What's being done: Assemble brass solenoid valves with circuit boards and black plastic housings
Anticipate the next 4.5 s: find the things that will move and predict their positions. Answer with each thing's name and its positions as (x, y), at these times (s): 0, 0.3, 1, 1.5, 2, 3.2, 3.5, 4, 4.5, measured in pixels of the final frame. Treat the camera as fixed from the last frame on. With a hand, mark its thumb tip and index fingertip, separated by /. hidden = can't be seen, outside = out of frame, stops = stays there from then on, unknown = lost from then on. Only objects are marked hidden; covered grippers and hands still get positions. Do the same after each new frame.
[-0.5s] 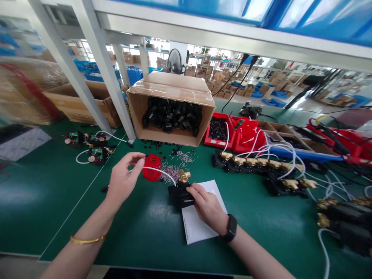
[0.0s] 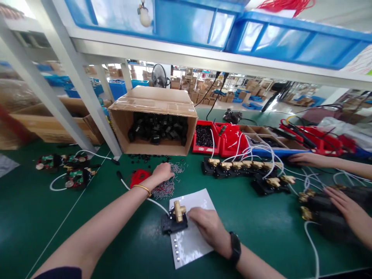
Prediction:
black tweezers: hidden (181, 176) (183, 173) (186, 173) (187, 176) (187, 206) (192, 213) (178, 171) (176, 173)
left hand: (174, 172)/(171, 170) (175, 172)/(173, 169) (152, 210)/(151, 210) (166, 208)/(167, 209) (165, 208)/(168, 212) (171, 231)/(170, 213) (156, 222)/(155, 205) (173, 175)/(173, 175) (159, 172)/(160, 172)
right hand: (193, 212)/(184, 209) (181, 183)/(180, 181) (180, 179)/(181, 177) (183, 179)/(183, 177) (183, 183)/(183, 183) (185, 207)/(180, 209) (185, 214)/(179, 210) (179, 178)/(178, 176) (177, 180)/(176, 179)

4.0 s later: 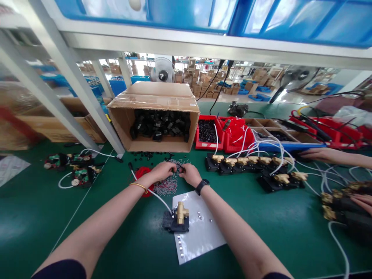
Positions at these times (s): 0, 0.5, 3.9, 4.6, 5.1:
brass valve with green circuit board and white cable: (85, 177) (85, 177) (85, 177) (37, 186) outside
left hand: (175, 172)/(175, 172) (160, 169)/(161, 170) (67, 206)/(69, 207) (53, 182)/(35, 176) (97, 260)/(124, 226)

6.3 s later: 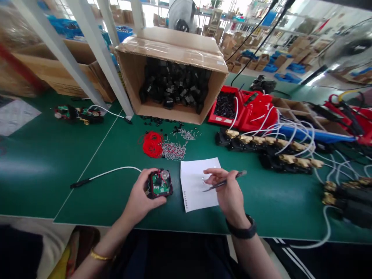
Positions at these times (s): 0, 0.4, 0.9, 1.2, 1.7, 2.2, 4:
black tweezers: (225, 182) (207, 196) (206, 194) (205, 195) (206, 193) (207, 194) (196, 175)
brass valve with green circuit board and white cable: (160, 184) (175, 213) (173, 212) (173, 212) (173, 211) (173, 211) (170, 176)
left hand: (166, 196)/(160, 174) (177, 231)/(188, 200) (173, 227)/(185, 192) (175, 230)/(184, 192) (174, 228)/(184, 193) (175, 227)/(184, 193) (176, 189)/(166, 164)
right hand: (227, 170)/(206, 175) (195, 192)/(196, 194) (194, 190)/(196, 195) (194, 190)/(193, 195) (194, 189)/(195, 196) (194, 190)/(194, 195) (184, 174)/(187, 175)

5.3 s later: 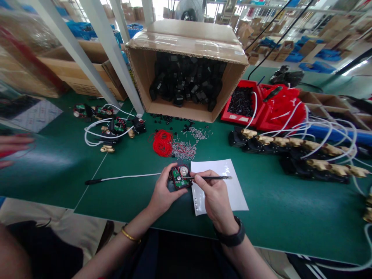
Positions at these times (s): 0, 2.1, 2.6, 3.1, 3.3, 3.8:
black tweezers: (209, 177) (253, 171) (210, 176) (206, 179) (207, 179) (201, 167)
brass valve with green circuit board and white cable: (180, 177) (182, 182) (193, 189) (191, 182) (190, 182) (192, 175)
black plastic housing cover: hidden (244, 186) (206, 191) (194, 182) stops
left hand: (186, 189)/(176, 164) (188, 190)/(178, 167) (199, 201)/(195, 174) (196, 197)/(186, 167) (186, 173)/(188, 165) (185, 185)/(173, 164)
right hand: (195, 176)/(197, 177) (243, 181)/(233, 169) (205, 189)/(200, 172) (192, 189)/(191, 179) (191, 191)/(191, 178) (200, 180)/(193, 171)

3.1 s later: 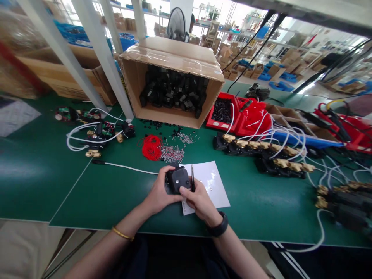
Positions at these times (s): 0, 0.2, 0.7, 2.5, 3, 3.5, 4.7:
black tweezers: (192, 177) (193, 177) (187, 168) (166, 148) (205, 155) (199, 167) (198, 179)
black plastic housing cover: (181, 180) (181, 180) (181, 182) (183, 188) (183, 188) (182, 187) (179, 188)
left hand: (183, 195)/(174, 167) (174, 173)/(176, 166) (173, 184)/(162, 166) (168, 155)/(176, 153) (161, 171)/(160, 168) (157, 167)/(160, 164) (163, 166)/(160, 165)
right hand: (179, 187)/(179, 179) (178, 189)/(179, 178) (187, 180)/(181, 172) (167, 160)/(171, 160) (197, 163)/(197, 162) (193, 172)/(192, 173) (194, 176)/(190, 176)

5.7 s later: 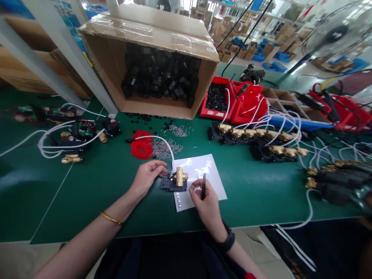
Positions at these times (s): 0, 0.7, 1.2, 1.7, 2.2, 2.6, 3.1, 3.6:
black tweezers: (203, 187) (192, 196) (189, 192) (187, 193) (181, 194) stops
black plastic housing cover: (176, 188) (176, 188) (174, 192) stops
left hand: (166, 166)/(166, 164) (168, 176)/(170, 178) (161, 181)/(173, 179) (159, 158)/(161, 161) (158, 197)/(160, 197) (161, 194)/(163, 196) (164, 191)/(157, 197) (163, 192)/(161, 191)
right hand: (191, 189)/(193, 188) (191, 196)/(184, 196) (183, 195)/(186, 177) (185, 192)/(182, 176) (178, 193)/(179, 177) stops

